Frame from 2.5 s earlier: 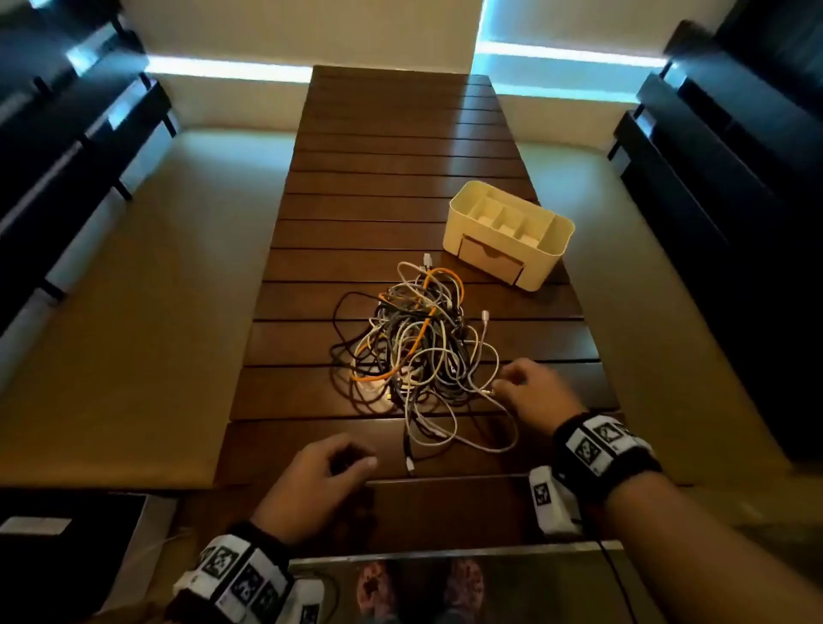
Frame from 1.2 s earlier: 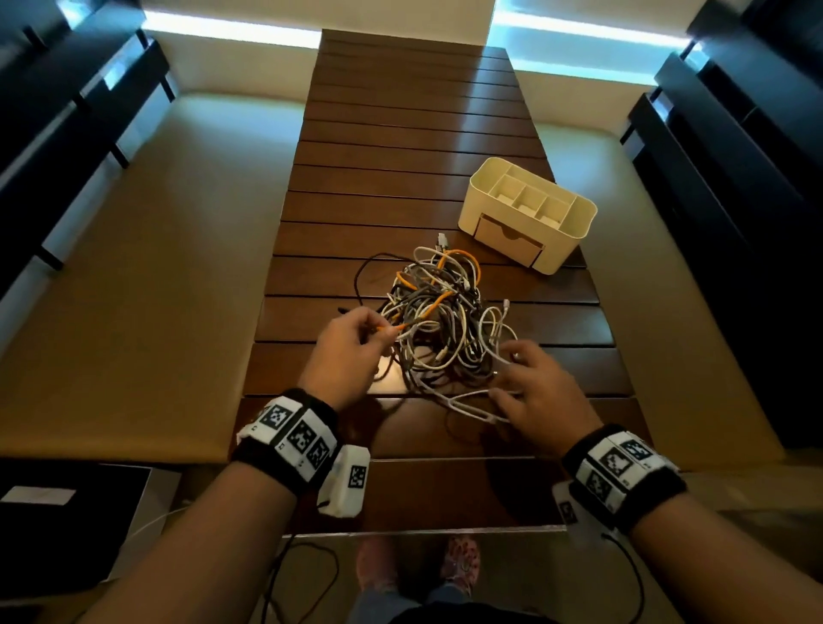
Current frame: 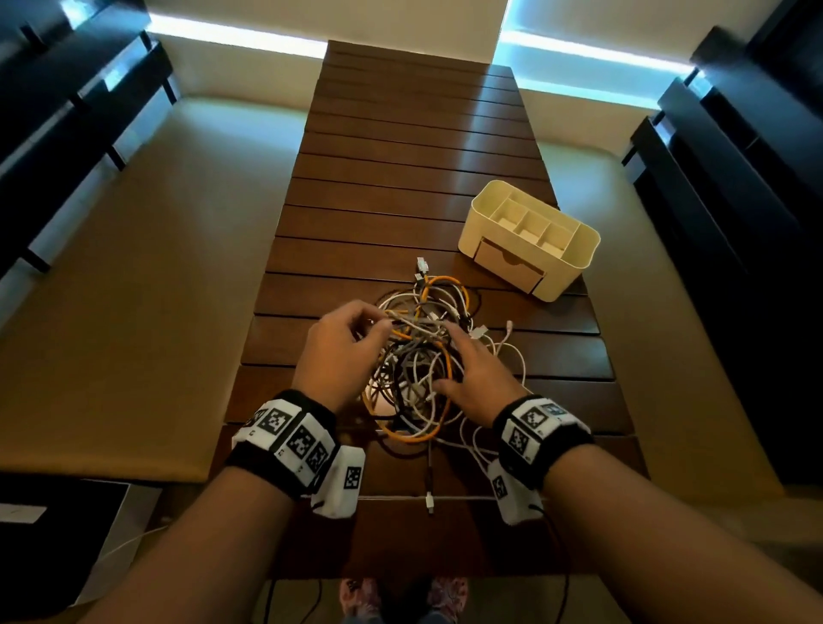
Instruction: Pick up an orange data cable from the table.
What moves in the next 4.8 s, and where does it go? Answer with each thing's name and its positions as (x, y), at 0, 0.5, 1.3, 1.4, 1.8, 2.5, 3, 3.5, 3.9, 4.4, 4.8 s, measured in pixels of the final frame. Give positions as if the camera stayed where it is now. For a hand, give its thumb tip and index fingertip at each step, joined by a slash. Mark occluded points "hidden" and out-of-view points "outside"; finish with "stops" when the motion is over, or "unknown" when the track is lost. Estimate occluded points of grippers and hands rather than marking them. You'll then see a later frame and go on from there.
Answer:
orange data cable: (418, 373) (406, 336) (406, 336) (406, 336) (385, 335) (403, 333) (349, 270) (392, 281) hidden hidden outside
tangled pile of cables: (422, 363) (422, 365) (423, 370) (424, 369) (429, 365) (436, 364) (450, 370) stops
left hand: (387, 320)/(389, 324) (404, 274)/(400, 278) (420, 297)/(414, 273) (419, 309)/(415, 286) (421, 281)/(400, 292) (420, 288)/(416, 282) (444, 229)/(437, 218) (383, 193)/(419, 194) (413, 253)/(444, 273) (516, 311)/(518, 339) (418, 297)/(419, 312)
right hand: (436, 381)/(444, 324) (481, 387)/(458, 373) (472, 335)/(469, 335) (472, 326)/(484, 304) (425, 425)/(439, 430) (456, 391)/(459, 375) (418, 300)/(427, 272) (453, 307)/(451, 317) (500, 291)/(493, 290) (523, 298)/(513, 302) (534, 284)/(526, 302)

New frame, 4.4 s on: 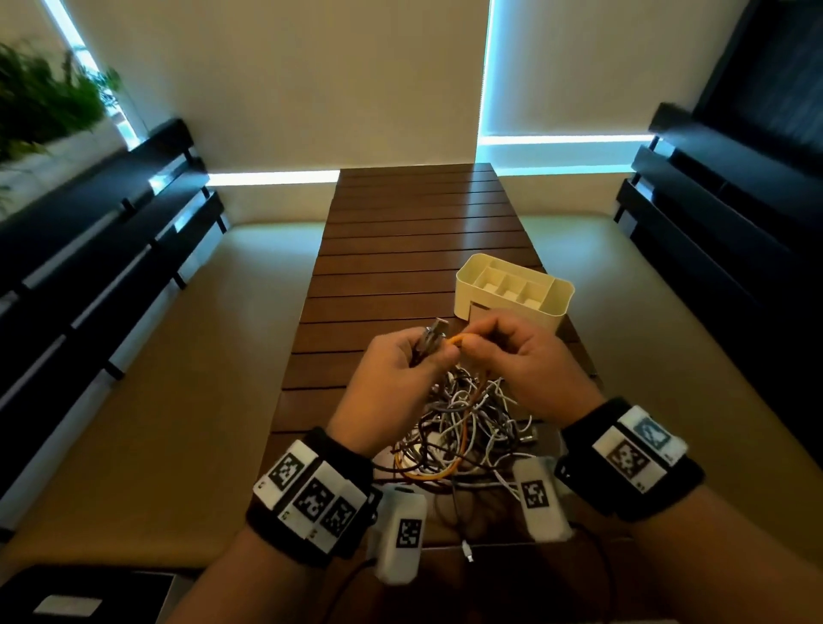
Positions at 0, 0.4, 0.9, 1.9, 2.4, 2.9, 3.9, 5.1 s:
orange data cable: (465, 386) (459, 330) (488, 389) (531, 438) (496, 345) (480, 493) (558, 454) (403, 440)
left hand: (456, 347)/(459, 367) (393, 348)/(398, 362) (440, 321)/(443, 350) (452, 336)/(454, 346) (398, 314)/(410, 339) (440, 332)/(450, 353) (420, 282)/(437, 307) (348, 296)/(362, 296)
right hand: (464, 337)/(457, 341) (484, 328)/(479, 343) (450, 328)/(452, 326) (461, 331)/(459, 336) (493, 332)/(481, 356) (449, 322)/(444, 329) (455, 329)/(446, 353) (487, 290)/(475, 304)

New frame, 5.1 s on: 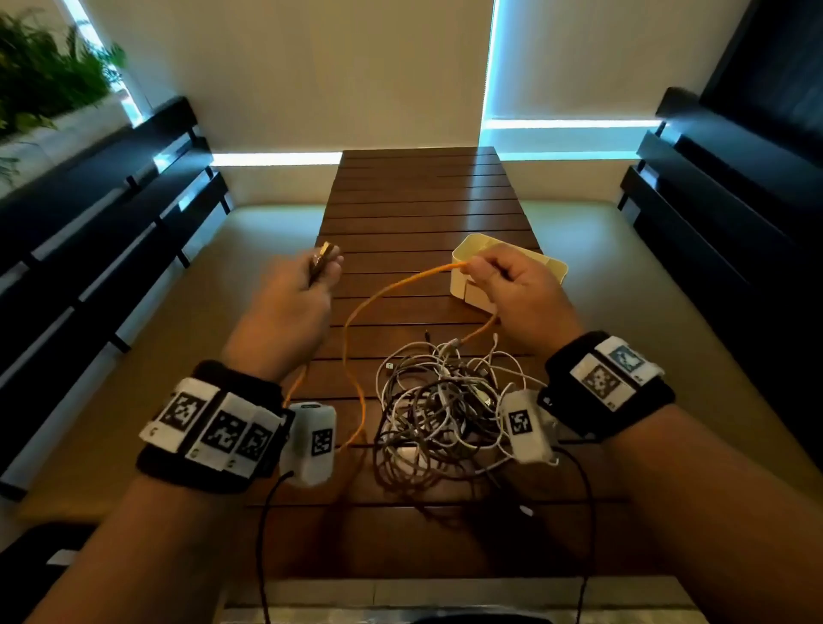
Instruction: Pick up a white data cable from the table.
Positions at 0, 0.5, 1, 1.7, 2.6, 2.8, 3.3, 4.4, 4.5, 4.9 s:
orange data cable: (350, 322) (420, 350) (424, 435) (370, 432) (360, 464) (359, 470) (381, 474) (378, 457) (377, 456) (392, 442)
white data cable: hidden hidden hidden hidden hidden hidden hidden (471, 367) (470, 363) (474, 326)
tangled pile of cables: (441, 409) (441, 409) (441, 409) (441, 409) (436, 435) (441, 434) (465, 417) (458, 413) stops
left hand: (337, 258)/(351, 260) (438, 301)/(453, 321) (456, 370)/(458, 399) (378, 331)/(404, 329) (373, 377)/(393, 377) (380, 376)/(398, 375) (412, 377)/(428, 379) (394, 354)/(405, 369) (395, 353)/(408, 362) (392, 336)/(417, 345)
right hand: (471, 256)/(460, 270) (487, 271)/(472, 288) (465, 396)/(452, 377) (436, 444)/(437, 435) (470, 437)/(466, 414) (512, 398)/(504, 392) (548, 443)/(553, 438) (481, 364)/(480, 358) (476, 356)/(476, 357) (473, 300)/(470, 298)

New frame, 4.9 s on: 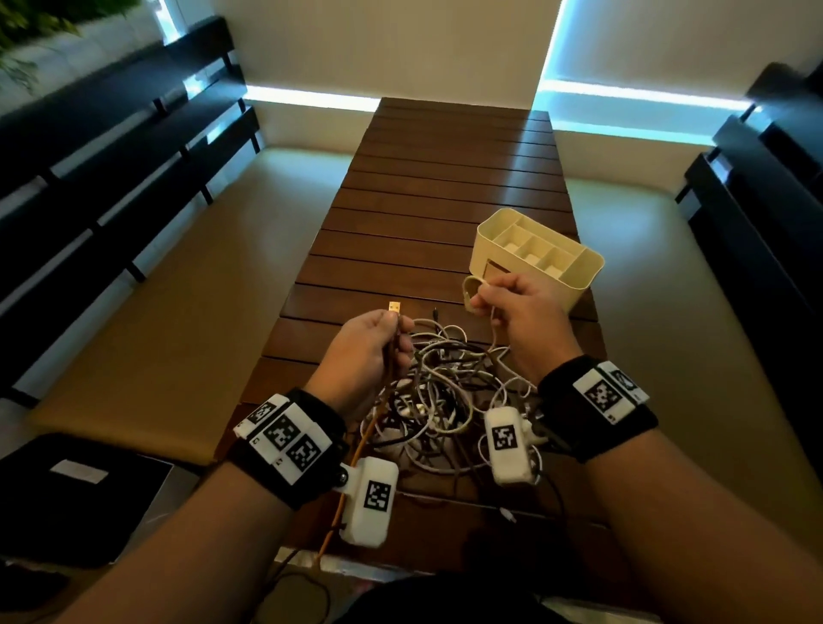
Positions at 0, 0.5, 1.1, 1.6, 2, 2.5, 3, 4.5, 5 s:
orange data cable: (369, 428) (373, 449) (383, 439) (360, 456) (366, 466) (309, 438) (353, 459) (327, 559) (332, 500)
white data cable: (482, 315) (417, 369) (425, 396) (454, 396) (445, 389) (422, 357) (452, 395) (442, 363) (427, 306)
left hand: (388, 314)/(414, 327) (401, 319)/(434, 335) (402, 306)/(434, 321) (437, 339)/(428, 360) (447, 346)/(445, 366) (372, 312)/(373, 331) (459, 344)/(458, 368) (445, 323)/(433, 353) (389, 312)/(391, 340)
right hand: (487, 286)/(483, 283) (429, 381)/(419, 368) (436, 406)/(434, 400) (485, 379)/(484, 393) (457, 348)/(454, 361) (461, 365)/(455, 383) (454, 345)/(452, 350) (461, 323)/(456, 332) (494, 299)/(484, 315)

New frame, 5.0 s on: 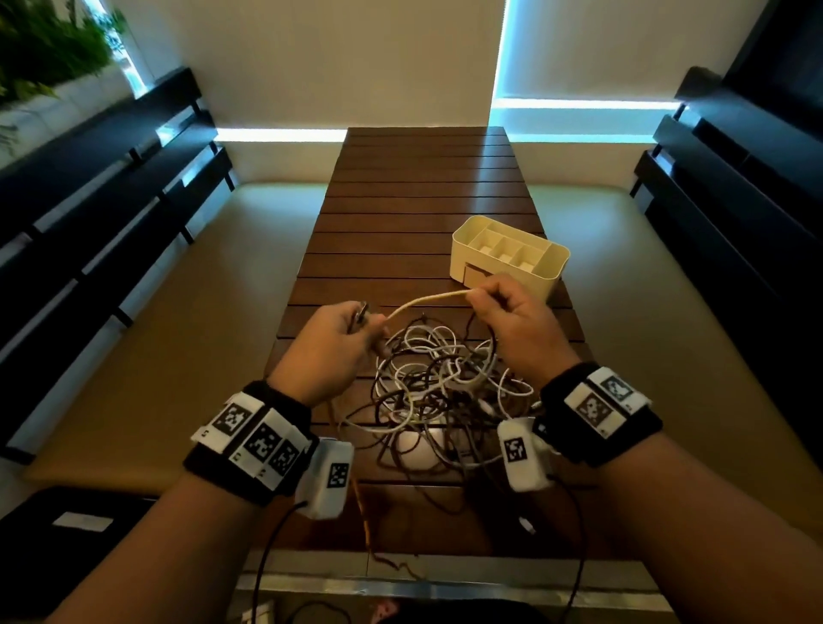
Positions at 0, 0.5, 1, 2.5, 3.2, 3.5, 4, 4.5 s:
orange data cable: (354, 482) (363, 432) (356, 495) (332, 519) (350, 510) (318, 478) (333, 512) (318, 508)
white data cable: (418, 301) (429, 334) (414, 282) (386, 338) (416, 278) (378, 343) (400, 340) (336, 362)
left hand: (385, 310)/(390, 335) (420, 312)/(418, 335) (371, 312)/(381, 331) (356, 276)/(364, 258) (369, 249)/(382, 276) (329, 315)/(341, 334) (400, 305)/(406, 319) (354, 265)/(368, 286)
right hand: (475, 288)/(468, 303) (434, 292)/(433, 297) (483, 276)/(467, 302) (447, 305)/(444, 304) (436, 340)/(447, 363) (451, 302)/(449, 321) (413, 325)/(413, 340) (437, 307)/(437, 313)

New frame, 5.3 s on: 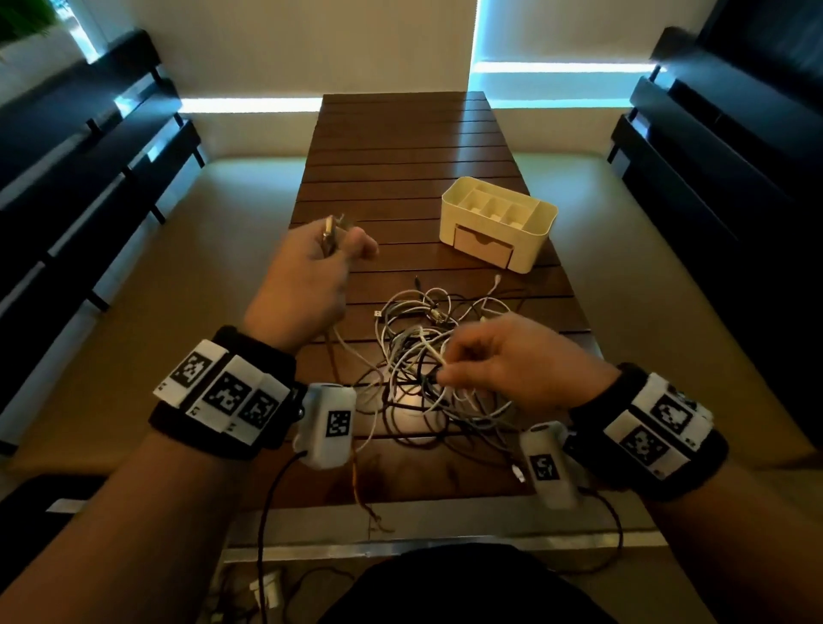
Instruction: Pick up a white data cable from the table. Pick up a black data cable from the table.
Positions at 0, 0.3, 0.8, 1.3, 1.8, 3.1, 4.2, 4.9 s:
orange data cable: (337, 380) (339, 389) (350, 426) (341, 403) (324, 398) (353, 345) (427, 380) (392, 317)
white data cable: (366, 373) (374, 400) (374, 426) (354, 429) (343, 403) (368, 353) (458, 373) (419, 312)
black data cable: hidden hidden hidden (399, 338) (379, 333) (435, 245) (469, 260) (424, 265)
left hand: (359, 227)/(376, 251) (345, 232)/(363, 259) (357, 276)/(369, 306) (305, 301)/(340, 313) (288, 297)/(316, 307) (337, 234)/(359, 242) (448, 241)/(470, 246) (356, 142)/(384, 164)
right hand: (437, 373)/(445, 377) (460, 404)/(481, 407) (344, 404)/(346, 421) (337, 394)/(336, 411) (376, 312)/(375, 314) (458, 186)/(462, 176) (459, 234)/(458, 220) (449, 293)/(447, 309)

